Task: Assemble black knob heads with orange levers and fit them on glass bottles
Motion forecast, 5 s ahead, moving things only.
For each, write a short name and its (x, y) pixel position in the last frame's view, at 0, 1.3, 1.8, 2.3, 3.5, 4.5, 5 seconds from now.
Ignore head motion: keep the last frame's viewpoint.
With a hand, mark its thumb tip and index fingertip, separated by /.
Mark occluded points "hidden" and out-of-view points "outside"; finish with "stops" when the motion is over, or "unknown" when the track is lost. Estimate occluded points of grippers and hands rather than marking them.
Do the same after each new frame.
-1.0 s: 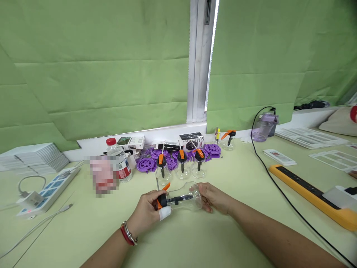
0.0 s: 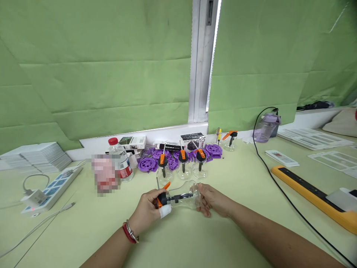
clear bottle with black and orange pump head: (181, 197) (180, 195) (182, 196) (180, 195) (181, 197) (183, 206) (227, 161)
left hand: (171, 208)/(170, 195) (170, 206)/(170, 193) (172, 207)/(171, 194) (170, 204)/(169, 192) (171, 209)/(171, 194) (171, 215)/(175, 196) (163, 195)/(151, 171)
right hand: (199, 183)/(193, 198) (199, 201)/(190, 176) (199, 185)/(190, 191) (199, 199)/(191, 174) (200, 190)/(191, 193) (193, 216)/(183, 189) (218, 169)/(222, 154)

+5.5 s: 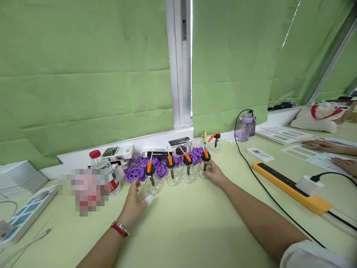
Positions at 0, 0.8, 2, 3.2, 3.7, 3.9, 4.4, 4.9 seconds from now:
clear glass bottle: (153, 184) (148, 201) (150, 239) (150, 239) (149, 233) (148, 234) (148, 233) (151, 219)
black pump head with metal spout: (150, 170) (143, 185) (150, 206) (150, 206) (147, 203) (146, 202) (146, 203) (136, 198)
orange lever: (149, 167) (142, 181) (161, 207) (160, 206) (157, 201) (157, 202) (156, 202) (146, 189)
left hand: (151, 195)/(140, 177) (151, 204)/(151, 188) (157, 198)/(158, 200) (157, 197)/(158, 200) (152, 193)/(154, 197) (152, 193)/(154, 197) (152, 194)/(154, 197) (140, 188)/(142, 189)

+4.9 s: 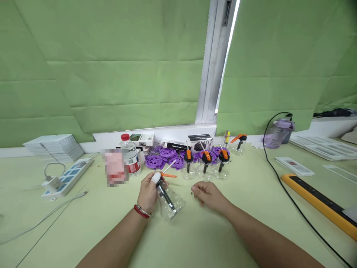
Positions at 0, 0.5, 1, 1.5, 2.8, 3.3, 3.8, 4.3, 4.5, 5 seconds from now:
clear glass bottle: (171, 203) (191, 204) (189, 194) (190, 198) (246, 184) stops
black pump head with metal spout: (159, 182) (163, 192) (163, 190) (164, 191) (162, 186) (165, 188) (177, 195) (178, 205) (178, 199) (179, 198)
orange lever: (169, 176) (172, 179) (169, 173) (170, 174) (168, 170) (170, 172) (174, 193) (186, 227) (186, 218) (186, 218)
black plastic pump tube: hidden hidden hidden hidden (182, 188) (184, 187) (197, 197) (193, 206) (190, 199) (188, 199)
left hand: (161, 174)/(162, 175) (170, 185)/(170, 190) (165, 178)/(167, 188) (165, 178)/(168, 187) (164, 175)/(166, 182) (167, 176)/(167, 186) (175, 197)/(173, 179) (186, 211)/(184, 212) (186, 205)/(184, 209) (186, 203)/(185, 205)
right hand: (192, 188)/(191, 195) (196, 189)/(190, 193) (201, 189)/(192, 175) (202, 190)/(190, 180) (243, 193)/(251, 180) (240, 195)/(258, 175) (202, 201)/(196, 203) (197, 208)/(194, 208) (194, 201)/(190, 195) (191, 200)/(186, 192)

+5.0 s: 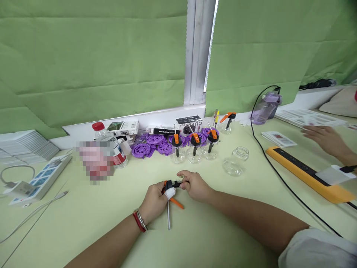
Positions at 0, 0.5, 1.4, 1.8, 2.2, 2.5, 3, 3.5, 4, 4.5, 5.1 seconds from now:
black pump head with metal spout: (168, 185) (168, 185) (168, 184) (168, 184) (168, 185) (168, 184) (162, 182) (158, 185) (155, 182) stops
orange lever: (177, 203) (177, 202) (177, 201) (176, 201) (176, 201) (176, 201) (168, 198) (170, 197) (148, 189) hidden hidden
black plastic pump tube: (178, 184) (178, 184) (179, 182) (179, 183) (179, 182) (179, 182) (190, 175) (197, 172) (197, 172) (203, 176) (196, 177)
left hand: (175, 189)/(175, 190) (175, 188)/(174, 191) (175, 188)/(175, 189) (175, 188)/(174, 190) (174, 188)/(174, 190) (174, 187)/(174, 190) (168, 185)/(165, 186) (165, 185)/(157, 183) (193, 201)/(196, 185) (195, 190)/(198, 177) (180, 185)/(190, 183)
right hand: (182, 185)/(176, 177) (182, 185)/(179, 182) (182, 184)/(179, 181) (182, 184)/(178, 182) (183, 184)/(180, 182) (183, 184)/(179, 180) (193, 178)/(192, 177) (200, 173)/(199, 174) (200, 173)/(199, 174) (205, 176)/(204, 175) (197, 181)/(192, 177)

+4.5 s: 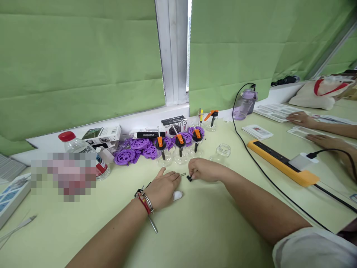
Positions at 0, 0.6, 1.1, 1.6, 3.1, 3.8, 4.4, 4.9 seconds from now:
black pump head with metal spout: (139, 192) (139, 192) (139, 192) (139, 192) (160, 211) (157, 204) (158, 206) (165, 251)
orange lever: hidden hidden hidden hidden (159, 233) (150, 215) (146, 229) (171, 243)
black plastic pump tube: (190, 178) (183, 180) stops
thin metal rod: hidden hidden hidden hidden hidden (165, 208) (165, 210) (170, 200)
left hand: (182, 194)/(185, 179) (167, 191)/(177, 187) (164, 194)/(177, 189) (160, 196)/(173, 191) (160, 217)/(162, 204) (165, 213)/(167, 197) (165, 212)/(165, 208) (169, 263)/(175, 250)
right hand: (193, 177)/(191, 177) (185, 184)/(180, 181) (185, 184)/(180, 180) (185, 184)/(181, 180) (169, 212)/(171, 215) (165, 214)/(170, 212) (164, 214)/(172, 207) (168, 192)/(171, 196)

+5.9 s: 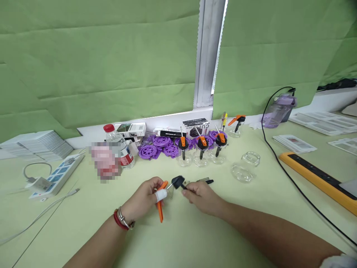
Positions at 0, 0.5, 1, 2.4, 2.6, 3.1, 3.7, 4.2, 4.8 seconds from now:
black pump head with metal spout: (178, 182) (180, 182) (141, 185) (128, 191) stops
orange lever: (160, 203) (160, 200) (153, 190) stops
clear bottle with black and orange pump head: (184, 153) (184, 153) (184, 153) (171, 244) (162, 249) (162, 244) (161, 241) (155, 240) (149, 240)
left hand: (169, 191)/(165, 191) (156, 183)/(156, 185) (151, 190)/(150, 183) (171, 235)/(175, 210) (165, 215)/(172, 208) (165, 207)/(170, 204) (163, 206)/(170, 202) (153, 202)/(165, 198) (151, 195)/(163, 209)
right hand: (183, 192)/(193, 201) (188, 186)/(197, 196) (183, 164)/(180, 156) (192, 189)/(199, 206) (191, 194)/(196, 208) (190, 188)/(192, 199) (189, 192)/(190, 194) (187, 191)/(186, 190) (191, 193)/(191, 193)

